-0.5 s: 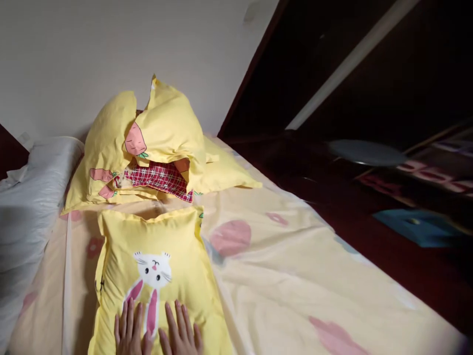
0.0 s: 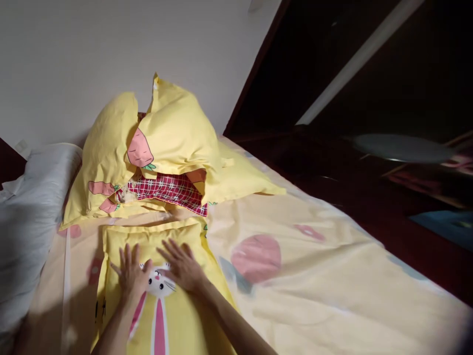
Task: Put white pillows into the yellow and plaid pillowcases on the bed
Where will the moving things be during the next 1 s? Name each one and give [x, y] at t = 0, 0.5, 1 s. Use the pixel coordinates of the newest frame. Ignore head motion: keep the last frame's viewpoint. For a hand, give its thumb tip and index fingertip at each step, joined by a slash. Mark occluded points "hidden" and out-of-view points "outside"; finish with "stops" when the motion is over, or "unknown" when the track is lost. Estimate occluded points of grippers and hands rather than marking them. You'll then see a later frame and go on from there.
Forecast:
left hand: [146, 259]/[139, 244] [146, 250]/[138, 238] [131, 256]/[127, 244]
right hand: [164, 266]/[162, 246] [171, 248]/[175, 236] [183, 252]/[187, 243]

